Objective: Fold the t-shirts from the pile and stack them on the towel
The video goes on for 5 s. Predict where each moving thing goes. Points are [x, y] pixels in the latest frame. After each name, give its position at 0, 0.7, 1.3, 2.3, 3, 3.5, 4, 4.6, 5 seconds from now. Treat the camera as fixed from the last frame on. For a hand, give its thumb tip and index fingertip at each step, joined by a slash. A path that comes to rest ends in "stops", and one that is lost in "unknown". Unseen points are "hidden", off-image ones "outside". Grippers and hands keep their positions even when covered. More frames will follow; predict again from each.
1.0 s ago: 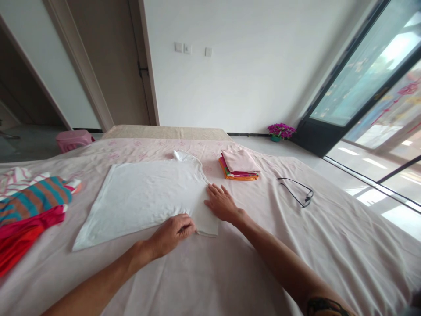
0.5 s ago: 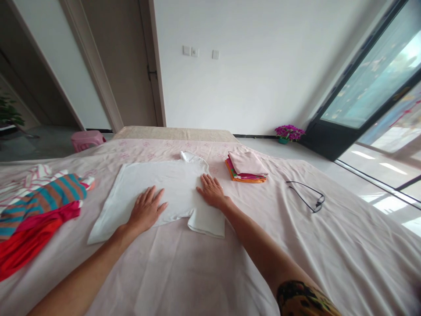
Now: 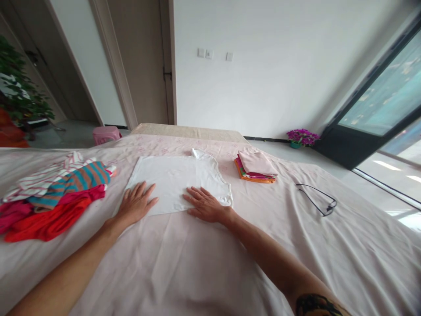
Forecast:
white t-shirt with red and black print: [174, 183] [172, 186] [171, 187] [176, 182] [176, 174] [174, 187] [175, 187] [175, 185] [175, 183]
left hand: [155, 199]/[153, 186] [129, 203]/[132, 193] [124, 204]/[128, 197] [120, 208]/[124, 205] [133, 185]/[131, 178] unknown
right hand: [188, 213]/[183, 196] [215, 207]/[211, 195] [216, 206]/[214, 193] [229, 201]/[222, 202] [220, 179]/[219, 172] [225, 187]/[222, 179] [213, 177]/[212, 176] [213, 173]/[213, 173] [212, 173]/[210, 167]

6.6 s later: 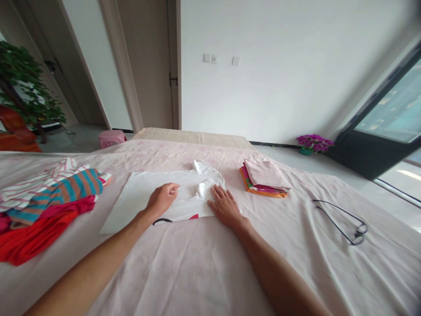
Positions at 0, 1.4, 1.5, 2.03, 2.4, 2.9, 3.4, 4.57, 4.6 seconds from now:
white t-shirt with red and black print: [175, 198] [170, 196] [170, 197] [173, 198] [173, 199] [172, 199] [172, 204] stops
left hand: [176, 193]/[179, 188] [200, 206]/[200, 191] [199, 206]/[198, 188] [150, 185]/[146, 176] [139, 177]/[141, 170] [137, 174]/[138, 173] [125, 202]/[129, 199] [120, 207]/[130, 207] [122, 206]/[133, 206]
right hand: [210, 202]/[212, 189] [204, 197]/[205, 184] [205, 196]/[206, 184] [209, 186]/[211, 177] [218, 171]/[217, 168] [207, 166]/[207, 167] [220, 197]/[214, 185] [231, 209]/[225, 207] [231, 209]/[225, 206]

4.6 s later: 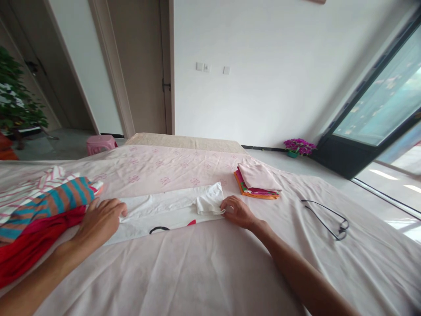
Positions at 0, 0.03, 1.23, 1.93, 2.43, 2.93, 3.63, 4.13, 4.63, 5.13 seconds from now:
left hand: [115, 216]/[125, 215] [117, 215]/[128, 214] [210, 216]/[218, 205] [209, 212]/[214, 206] [195, 208]/[201, 210] [198, 204]/[197, 201] [194, 200]/[197, 199] [152, 213]/[149, 199] [155, 201]/[154, 192] [141, 205]/[138, 194]
right hand: [227, 213]/[222, 210] [228, 213]/[222, 210] [218, 180]/[219, 181] [218, 187]/[217, 180] [220, 191]/[219, 182] [221, 196]/[222, 184] [203, 198]/[204, 186] [204, 198]/[204, 186] [204, 198]/[204, 186] [215, 189]/[210, 185]

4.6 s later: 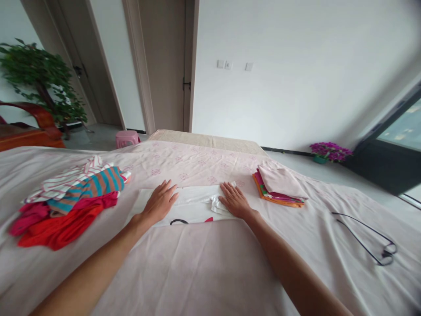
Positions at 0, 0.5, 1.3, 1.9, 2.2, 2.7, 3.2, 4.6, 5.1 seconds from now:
left hand: [176, 195]/[175, 187] [163, 198]/[159, 187] [213, 213]/[217, 206] [175, 199]/[178, 188] [150, 193]/[148, 185] [147, 188]/[144, 188] [149, 189]/[147, 184] unknown
right hand: [221, 198]/[222, 185] [234, 190]/[228, 186] [230, 198]/[228, 189] [228, 195]/[230, 185] [229, 195]/[231, 185] [241, 194]/[241, 186] [245, 189]/[241, 184] [233, 197]/[235, 187] [234, 198]/[234, 189]

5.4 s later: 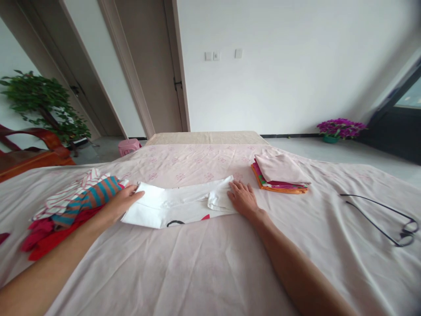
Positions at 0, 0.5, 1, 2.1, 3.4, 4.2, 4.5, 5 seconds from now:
white t-shirt with red and black print: [180, 205] [202, 201] [206, 199] [206, 199] hidden [189, 203] [198, 202] [199, 205]
right hand: [230, 192]/[230, 183] [231, 192]/[230, 183] [230, 192]/[230, 183] [230, 192]/[229, 184] [206, 195]/[201, 194] [195, 198]/[191, 191] [206, 197]/[201, 190] [214, 193]/[212, 180]

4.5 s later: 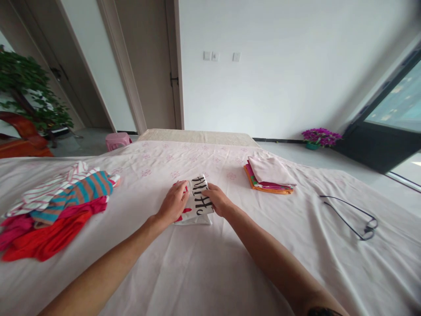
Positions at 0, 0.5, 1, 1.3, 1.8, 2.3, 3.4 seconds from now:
left hand: [188, 191]/[189, 182] [199, 206]/[197, 192] [187, 205]/[186, 191] [188, 216]/[191, 203] [192, 221]/[196, 220] [191, 227]/[196, 225] unknown
right hand: [202, 195]/[198, 188] [210, 191]/[208, 179] [195, 202]/[196, 189] [214, 204]/[211, 195] [210, 224]/[205, 217] [213, 222]/[210, 222] [219, 232]/[213, 221]

